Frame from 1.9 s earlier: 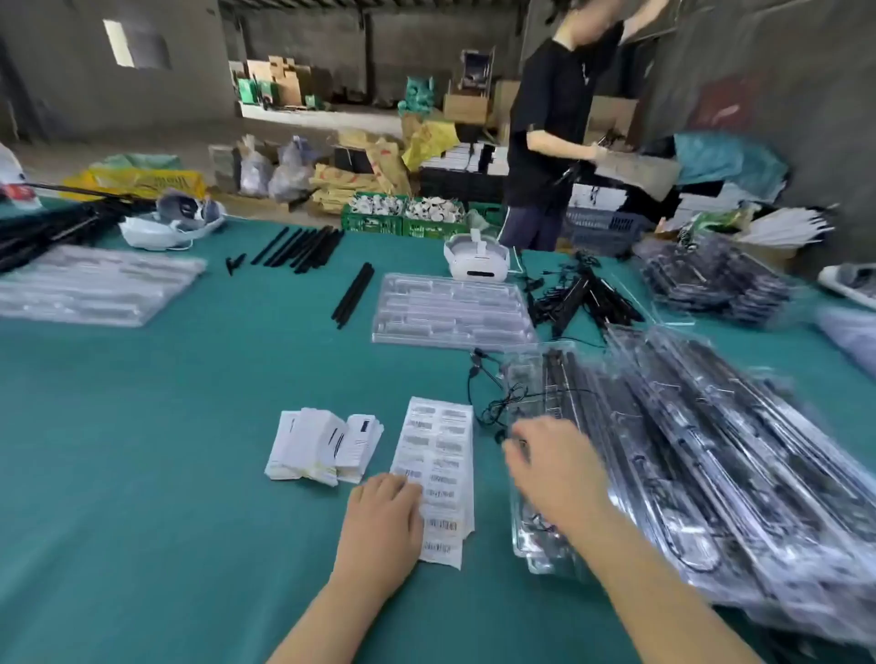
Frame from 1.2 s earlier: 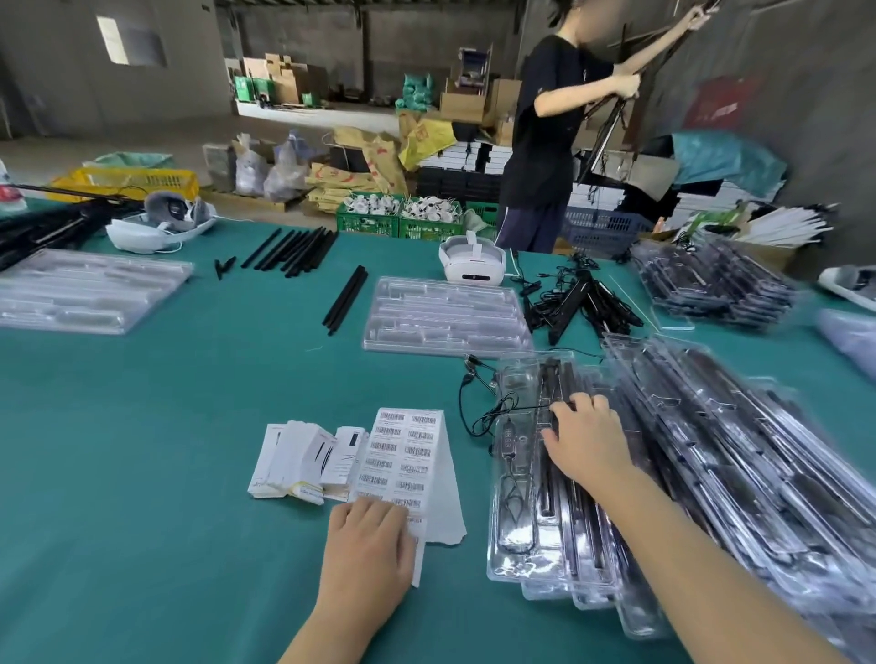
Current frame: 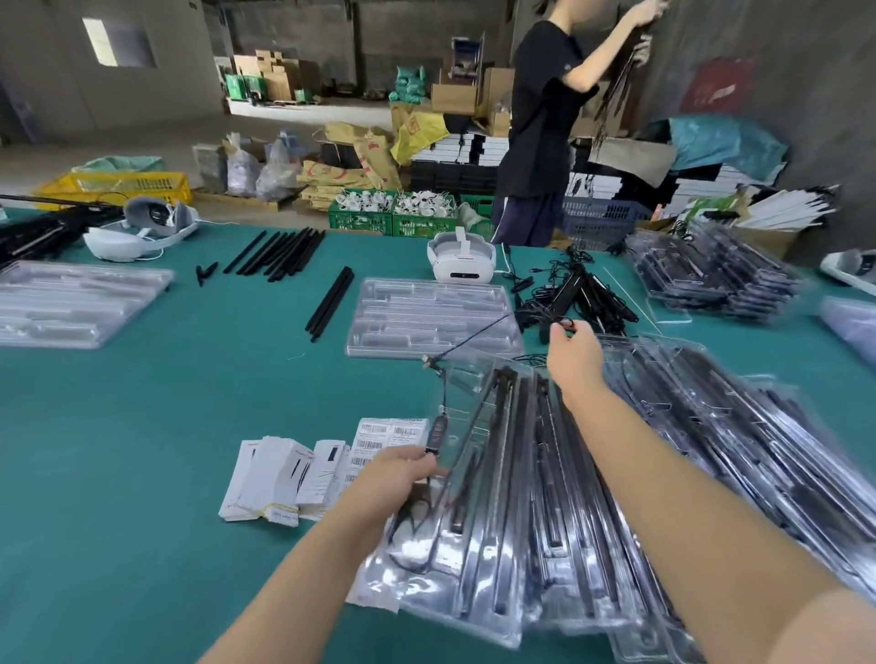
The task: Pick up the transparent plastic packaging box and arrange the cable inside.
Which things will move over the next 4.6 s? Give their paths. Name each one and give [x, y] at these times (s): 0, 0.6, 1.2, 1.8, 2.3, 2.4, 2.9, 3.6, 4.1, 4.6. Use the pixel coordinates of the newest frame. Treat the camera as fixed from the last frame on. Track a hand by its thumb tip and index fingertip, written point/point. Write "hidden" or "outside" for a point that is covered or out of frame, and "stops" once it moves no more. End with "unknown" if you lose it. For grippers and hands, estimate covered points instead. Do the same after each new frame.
clear plastic packaging box with black rods: [472, 496] [388, 480] [396, 435] [398, 409] [367, 376] [356, 372] [349, 376] [331, 342] [336, 355] [407, 529]
black USB cable with inline switch: [527, 323] [495, 351] [481, 362] [464, 365] [439, 369] [442, 359] [416, 371] [403, 364] [312, 383] [318, 403]
left hand: [435, 465]/[444, 472] [376, 492]/[395, 505] [389, 446]/[393, 450] [384, 420]/[407, 429] [355, 396]/[381, 397] [343, 392]/[366, 391] [340, 398]/[364, 405] [315, 368]/[341, 368] [315, 364]/[342, 372] [362, 493]/[365, 516]
right hand: [559, 323]/[559, 327] [522, 401]/[523, 344] [480, 401]/[463, 382] [496, 355]/[487, 351] [487, 375]/[499, 364] [488, 379]/[496, 366] [510, 330]/[505, 353] [428, 383]/[415, 370] [460, 348]/[459, 347] [431, 456]/[467, 438]

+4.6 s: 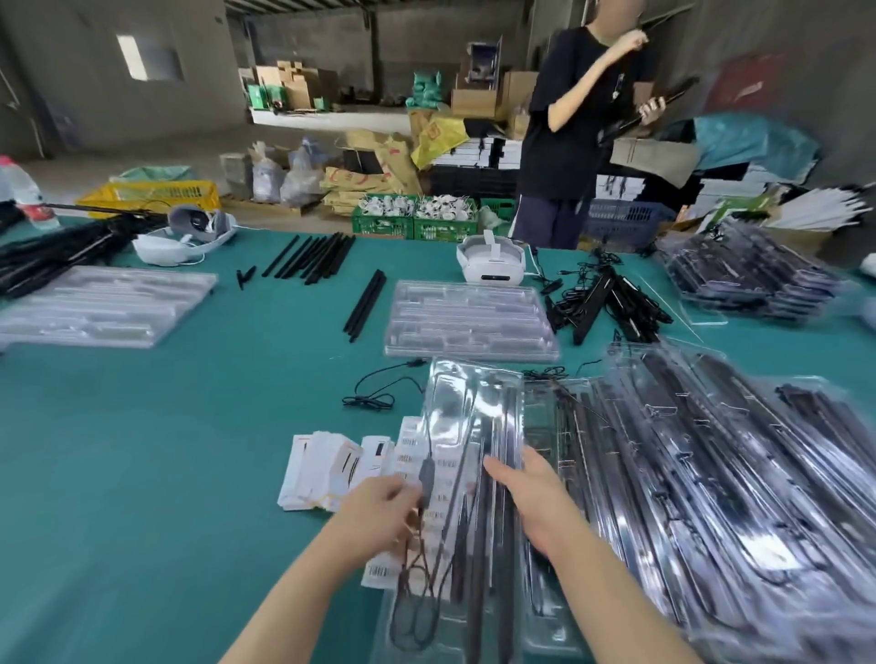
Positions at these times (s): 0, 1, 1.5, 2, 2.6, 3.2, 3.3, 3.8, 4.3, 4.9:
clear plastic packaging box with black rods: [460, 520] [466, 508] [460, 538] [459, 553] stops
black USB cable with inline switch: [372, 398] [365, 357] [357, 360] [368, 398] [401, 400] [430, 400] [427, 401] [431, 394] [427, 400] [414, 412]
left hand: [414, 486]/[417, 508] [356, 347]/[359, 354] [361, 368]/[371, 344] [363, 379]/[361, 349] [377, 385]/[404, 371] [373, 364]/[382, 364] [387, 373]/[396, 368] [415, 419]/[435, 379] [396, 431]/[405, 433] [401, 397]/[404, 396]
right hand: [479, 451]/[509, 436] [481, 465]/[498, 432] [443, 449]/[449, 413] [377, 395]/[361, 385] [401, 405]/[388, 414] [428, 404]/[412, 403] [422, 403]/[409, 395] [425, 392]/[414, 390] [419, 394]/[413, 396] [405, 413]/[397, 422]

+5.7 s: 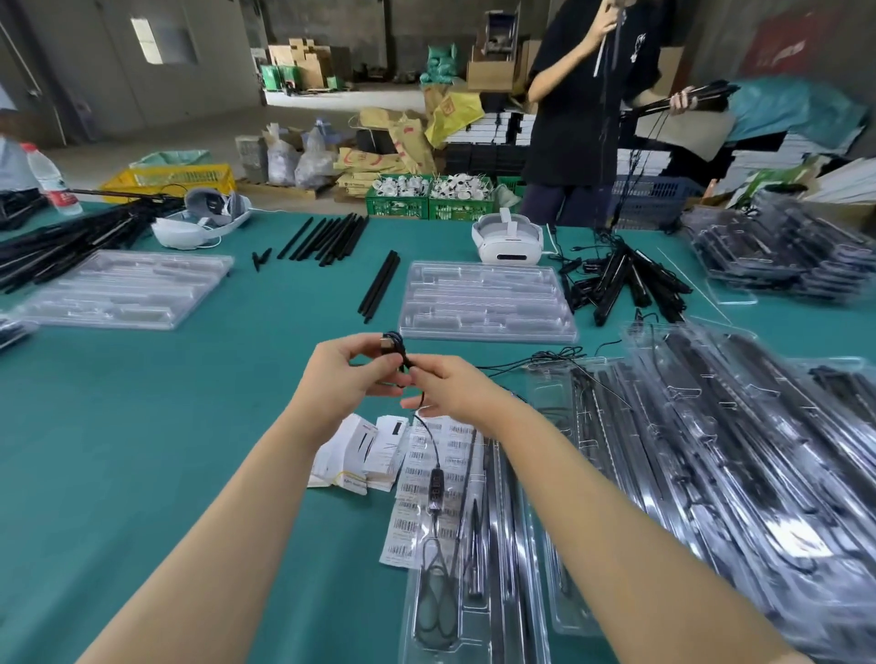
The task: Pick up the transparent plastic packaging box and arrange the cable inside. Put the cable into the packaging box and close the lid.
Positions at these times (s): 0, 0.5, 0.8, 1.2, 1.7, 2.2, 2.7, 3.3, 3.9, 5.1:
black USB cable with inline switch: [401, 359] [405, 378] [413, 383] [425, 387] [422, 378] [425, 378] [398, 369] [382, 381] [399, 441] [379, 437]
left hand: [398, 360]/[400, 353] [399, 386]/[390, 387] [402, 390]/[406, 366] [419, 394]/[410, 377] [415, 381]/[400, 398] [428, 382]/[420, 400] [401, 374]/[403, 392] [377, 389]/[370, 403] [357, 453]/[371, 445] [360, 441]/[358, 413]
right hand: [406, 366]/[385, 365] [423, 366]/[416, 367] [424, 366]/[416, 366] [428, 366]/[416, 372] [434, 356]/[425, 373] [431, 377]/[420, 374] [427, 414]/[436, 404] [397, 477]/[396, 410] [413, 412]/[413, 440] [379, 456]/[388, 467]

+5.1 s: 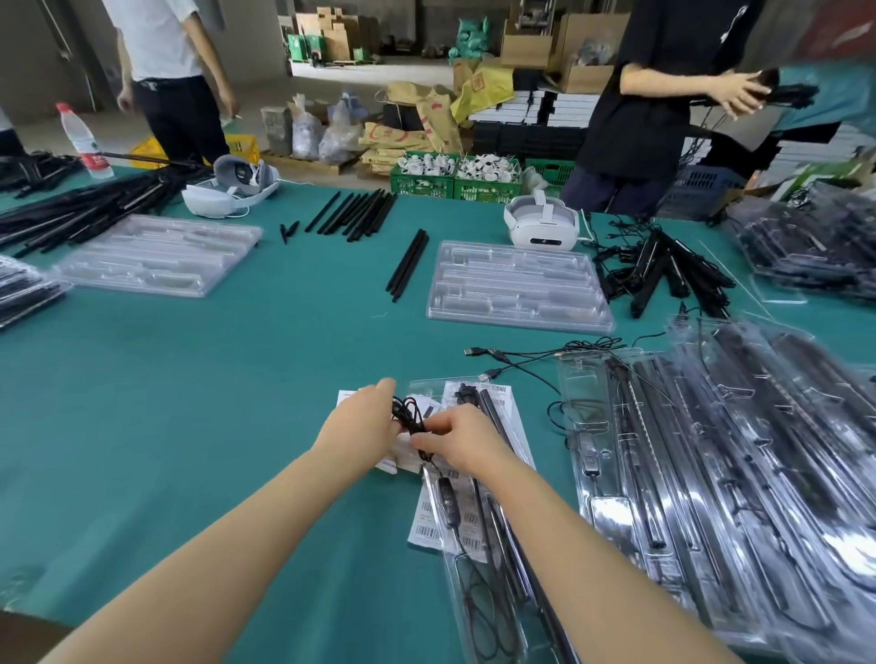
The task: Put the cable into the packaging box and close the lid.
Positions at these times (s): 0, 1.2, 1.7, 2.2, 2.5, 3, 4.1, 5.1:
black USB cable with inline switch: [411, 418] [418, 423] [422, 419] [416, 424] [420, 421] [417, 421] [429, 421] [458, 422]
left hand: [390, 420]/[389, 391] [418, 422]/[406, 421] [426, 413]/[422, 414] [416, 420]/[410, 419] [424, 415]/[419, 414] [418, 418]/[416, 414] [432, 417]/[421, 418] [428, 406]/[430, 408]
right hand: [410, 437]/[420, 448] [430, 463]/[459, 413] [439, 452]/[470, 402] [440, 455]/[470, 403] [422, 459]/[464, 401] [438, 452]/[468, 398] [445, 449]/[463, 398] [437, 458]/[457, 416]

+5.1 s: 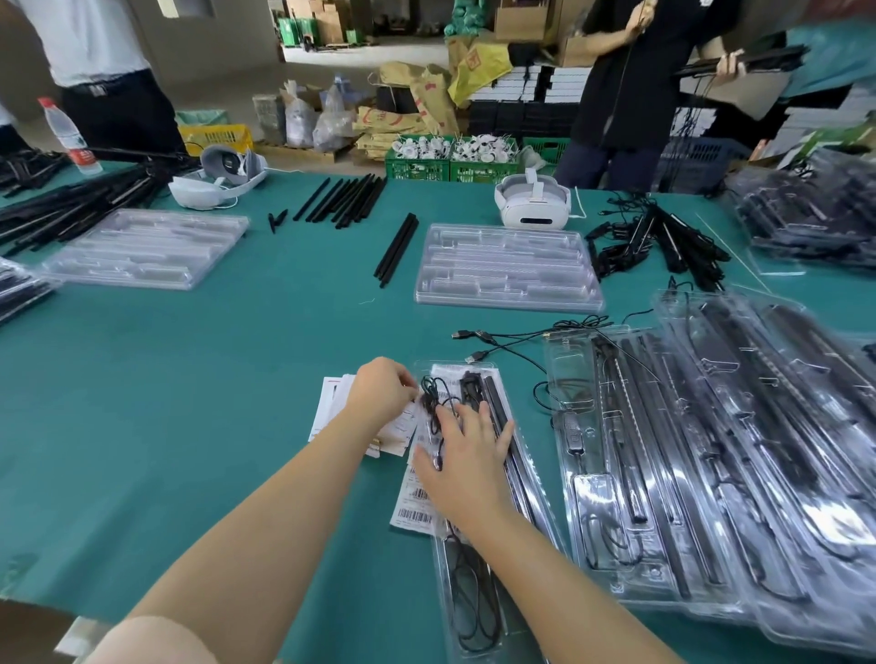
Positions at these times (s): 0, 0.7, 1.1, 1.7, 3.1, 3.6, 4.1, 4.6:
small white label card: hidden hidden hidden [406, 395] [403, 399] [417, 409] [441, 407] [441, 415]
left hand: [412, 390]/[415, 392] [417, 375]/[419, 378] [399, 371]/[404, 360] [403, 423]/[406, 402] [375, 409]/[392, 399] [401, 419]/[416, 405] [429, 411]/[430, 416] [404, 389]/[406, 389]

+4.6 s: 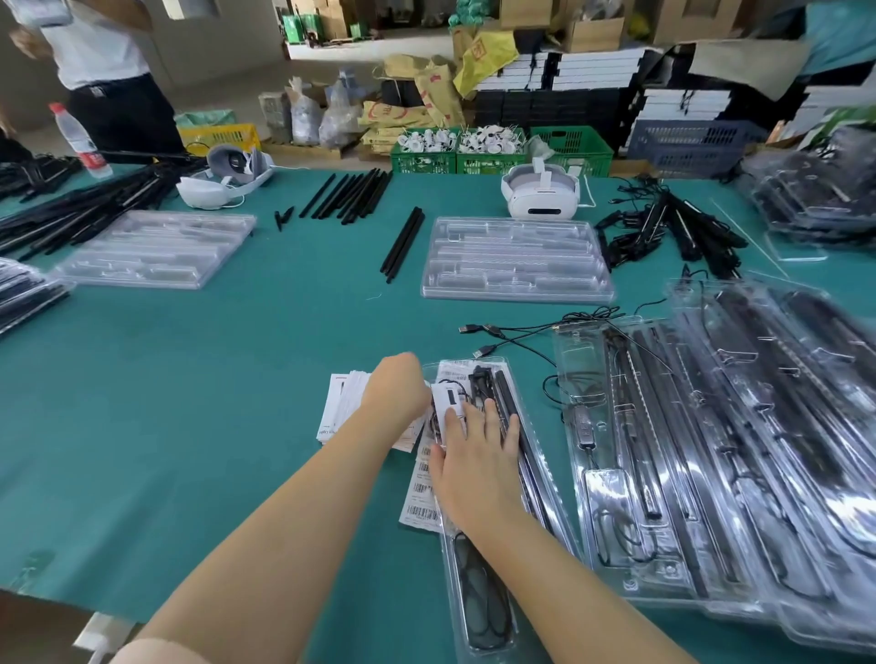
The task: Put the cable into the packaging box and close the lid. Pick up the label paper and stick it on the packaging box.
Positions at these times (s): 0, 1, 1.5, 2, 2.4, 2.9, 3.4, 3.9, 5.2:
clear plastic packaging box with black rods: [495, 504] [497, 486] [492, 445] [496, 446] [503, 443] [505, 443] [508, 443] [518, 424] [496, 380]
black USB cable with inline switch: [449, 400] [444, 392] [431, 348] [425, 348] [438, 342] [443, 341] [449, 340] [487, 314] hidden
small white label card: [449, 411] [445, 406] [432, 355] [426, 356] [439, 352] [443, 351] [449, 350] [491, 315] hidden
left hand: [412, 385]/[413, 384] [448, 359]/[430, 372] [429, 298]/[426, 304] [416, 298]/[416, 300] [434, 292]/[433, 296] [439, 299]/[441, 303] [443, 290]/[448, 297] [498, 354]/[489, 364] [493, 322]/[501, 335]
right hand: [435, 438]/[452, 405] [429, 434]/[466, 403] [480, 436]/[486, 415] [474, 436]/[481, 415] [484, 428]/[492, 407] [489, 424]/[512, 400] [511, 429]/[504, 415] [536, 388]/[503, 390] [527, 333]/[502, 336]

